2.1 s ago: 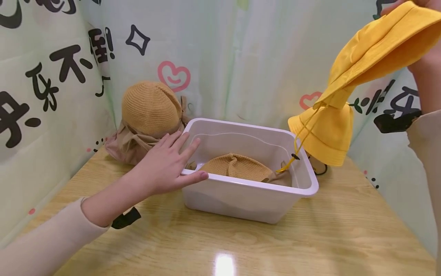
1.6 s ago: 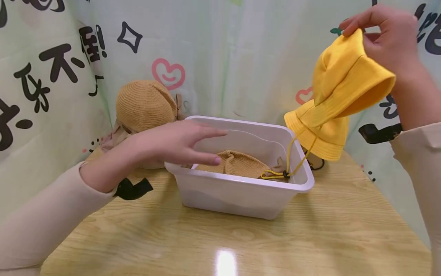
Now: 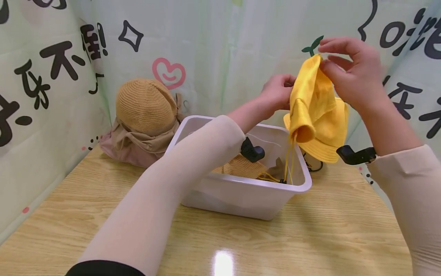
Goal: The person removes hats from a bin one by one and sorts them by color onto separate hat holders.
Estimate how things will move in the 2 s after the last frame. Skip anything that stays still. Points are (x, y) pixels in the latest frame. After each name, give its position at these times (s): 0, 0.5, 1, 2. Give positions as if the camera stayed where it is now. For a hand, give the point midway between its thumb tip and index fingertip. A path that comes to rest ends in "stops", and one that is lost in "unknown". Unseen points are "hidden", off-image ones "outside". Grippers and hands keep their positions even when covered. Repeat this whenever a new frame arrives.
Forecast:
yellow bucket hat with green sprout: (309, 100) (315, 100) (321, 92) (367, 62)
left hand: (305, 89) (309, 79) (311, 69) (331, 30)
right hand: (323, 60) (309, 91) (330, 76) (428, 9)

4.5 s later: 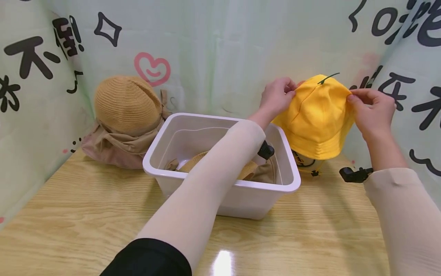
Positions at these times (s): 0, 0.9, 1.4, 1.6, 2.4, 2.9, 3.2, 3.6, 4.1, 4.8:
yellow bucket hat with green sprout: (318, 117) (316, 118) (313, 122) (313, 122) (311, 124) (313, 123) (312, 123) (310, 123) (310, 123) (306, 122)
left hand: (301, 92) (323, 95) (320, 101) (324, 104) (318, 115) (318, 113) (318, 114) (316, 115) (316, 101) (287, 103)
right hand: (353, 92) (346, 89) (333, 85) (332, 90) (319, 105) (325, 90) (325, 93) (322, 107) (323, 106) (290, 127)

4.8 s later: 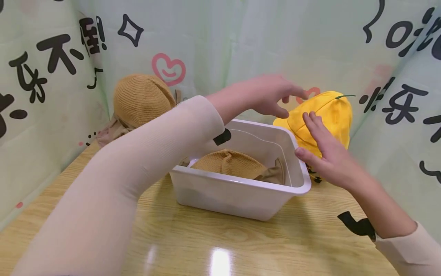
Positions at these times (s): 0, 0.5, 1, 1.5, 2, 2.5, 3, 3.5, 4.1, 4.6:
left hand: (302, 108) (258, 129) (243, 149) (235, 161) (244, 167) (238, 169) (235, 169) (234, 168) (232, 163) (238, 158)
right hand: (303, 132) (278, 160) stops

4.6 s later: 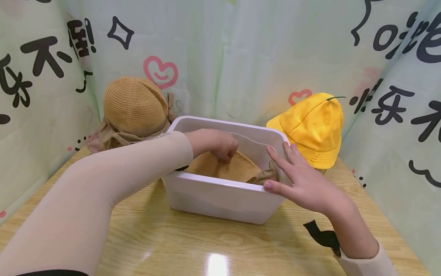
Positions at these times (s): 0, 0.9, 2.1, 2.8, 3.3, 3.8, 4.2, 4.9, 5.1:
tan woven hat with cloth brim: (228, 168) (227, 165) (238, 143) (237, 126) (233, 106) (218, 98) (203, 92) (197, 99) (199, 104)
left hand: (232, 161) (235, 152) (249, 118) (249, 85) (239, 61) (224, 56) (203, 54) (199, 58) (204, 61)

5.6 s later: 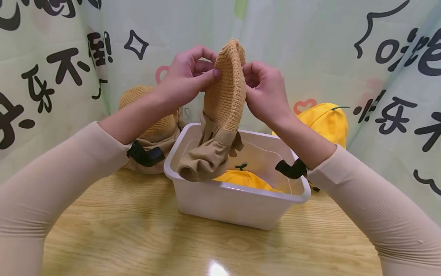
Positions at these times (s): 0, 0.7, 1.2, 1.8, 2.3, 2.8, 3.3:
tan woven hat with cloth brim: (220, 115) (206, 102) (200, 96) (205, 91) (187, 71) (189, 82) (166, 79)
left hand: (227, 71) (199, 56) (191, 49) (191, 52) (184, 46) (186, 50) (156, 43)
right hand: (240, 83) (241, 68) (240, 61) (229, 46) (212, 61) (200, 63) (203, 54)

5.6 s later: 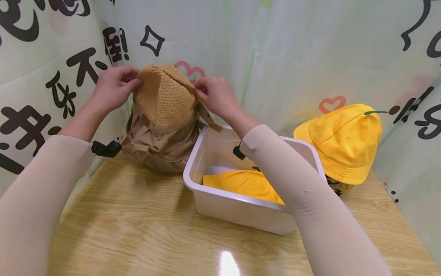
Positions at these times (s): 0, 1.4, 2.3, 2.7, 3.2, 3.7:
tan woven hat with cloth brim: (163, 113) (163, 117) (166, 117) (163, 122) stops
left hand: (151, 79) (170, 87) (167, 95) (157, 103) stops
right hand: (200, 92) (175, 80) (186, 93) (182, 105) (184, 104) (182, 108)

